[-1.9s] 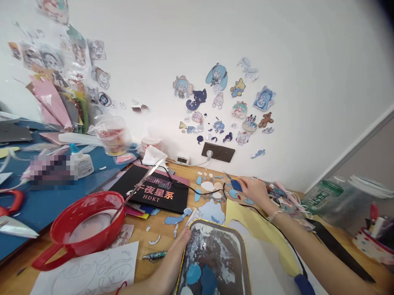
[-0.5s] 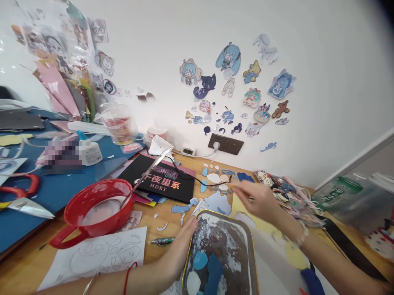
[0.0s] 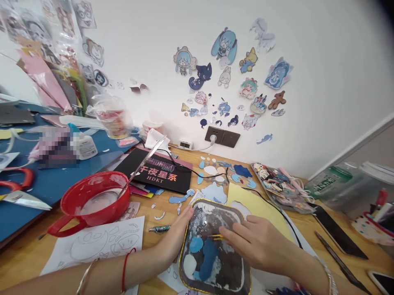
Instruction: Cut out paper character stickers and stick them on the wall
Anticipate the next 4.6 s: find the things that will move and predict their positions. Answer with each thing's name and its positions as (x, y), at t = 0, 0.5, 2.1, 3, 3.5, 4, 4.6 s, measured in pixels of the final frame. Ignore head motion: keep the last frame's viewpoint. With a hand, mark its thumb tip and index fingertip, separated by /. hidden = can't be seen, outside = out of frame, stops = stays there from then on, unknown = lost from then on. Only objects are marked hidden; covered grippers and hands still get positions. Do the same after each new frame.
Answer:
yellow-rimmed metal tray: (215, 248) (214, 250) (216, 228) (217, 228) (216, 230) (215, 231) (214, 237)
yellow tweezers: (217, 238) (219, 256) hidden hidden hidden hidden (242, 168)
dark blue paper piece: (208, 258) (206, 256) (242, 172) stops
right hand: (231, 238)/(221, 229) (236, 264)/(222, 250) (246, 173)/(245, 169) (243, 171)/(237, 171) (248, 172)/(241, 173) (243, 175)/(240, 171) (244, 171)/(240, 169)

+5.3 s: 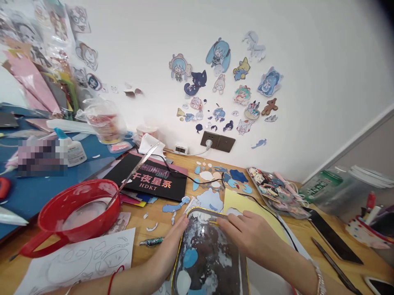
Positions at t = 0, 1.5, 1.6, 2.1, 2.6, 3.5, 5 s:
yellow-rimmed metal tray: (209, 256) (210, 245) (210, 244) (210, 248) (210, 253) (210, 247) (209, 253)
yellow tweezers: (214, 220) (247, 187) (247, 186) (245, 184) (216, 216) (245, 191) (212, 218)
left hand: (191, 216)/(200, 211) (185, 218)/(189, 217) (186, 217)/(190, 216) (188, 215)/(197, 221) (191, 216)/(196, 213) (188, 216)/(195, 218) (193, 216)/(198, 212)
right hand: (229, 228)/(219, 224) (254, 187)/(251, 186) (253, 188)/(250, 186) (252, 190)/(246, 186) (233, 222)/(219, 216) (254, 192)/(250, 193) (226, 225)/(217, 220)

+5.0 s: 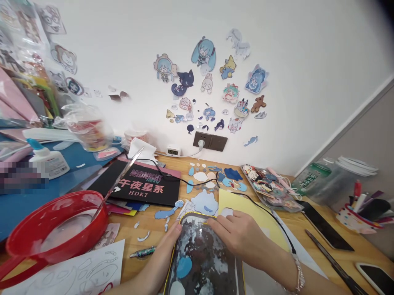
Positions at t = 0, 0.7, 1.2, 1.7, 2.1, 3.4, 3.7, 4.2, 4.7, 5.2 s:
yellow tweezers: (206, 221) (236, 192) (236, 189) (235, 187) (235, 186) (230, 186) (232, 186) (231, 187) (205, 226) (195, 268)
right hand: (220, 227)/(210, 223) (244, 193)/(242, 192) (242, 191)/(242, 190) (240, 190)/(240, 189) (241, 189)/(242, 190) (235, 192)/(232, 189) (238, 190)/(237, 189) (237, 189)/(236, 188) (215, 233)/(208, 226) (210, 272)/(198, 260)

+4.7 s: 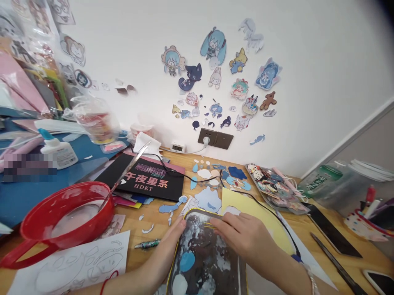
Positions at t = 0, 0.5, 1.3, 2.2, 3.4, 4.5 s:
yellow-rimmed metal tray: (206, 254) (207, 260) (207, 250) (208, 257) (208, 262) (208, 248)
yellow tweezers: (209, 223) (199, 263) (262, 189) (261, 190) (228, 256) (238, 183)
light blue paper strip: (197, 293) (197, 293) (197, 293) (197, 293) (212, 251) (231, 181)
left hand: (190, 218)/(197, 212) (187, 218)/(192, 212) (185, 218)/(196, 227) (188, 218)/(195, 218) (188, 217)/(196, 218) (184, 217)/(193, 221)
right hand: (219, 230)/(212, 223) (214, 268)/(201, 255) (269, 193)/(267, 192) (265, 194)/(263, 188) (255, 271)/(236, 252) (240, 187)/(239, 185)

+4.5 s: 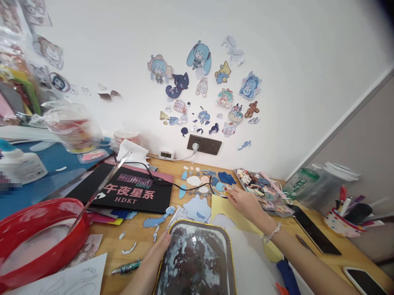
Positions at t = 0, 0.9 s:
left hand: (170, 231)/(181, 235) (172, 230)/(181, 227)

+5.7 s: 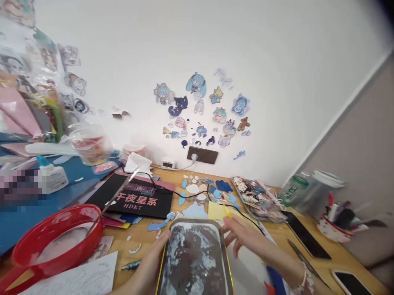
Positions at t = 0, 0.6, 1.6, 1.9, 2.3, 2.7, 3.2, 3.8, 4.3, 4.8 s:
yellow-rimmed metal tray: hidden (305, 267) (321, 269) (338, 276) (319, 271) stops
yellow tweezers: (228, 213) (311, 236) (312, 250) (297, 265) (284, 258) (289, 266) (298, 281) stops
right hand: (224, 212)/(224, 224) (291, 240)/(293, 243) (311, 253)/(311, 262) (294, 265)/(296, 274) (285, 263)/(291, 272) unknown

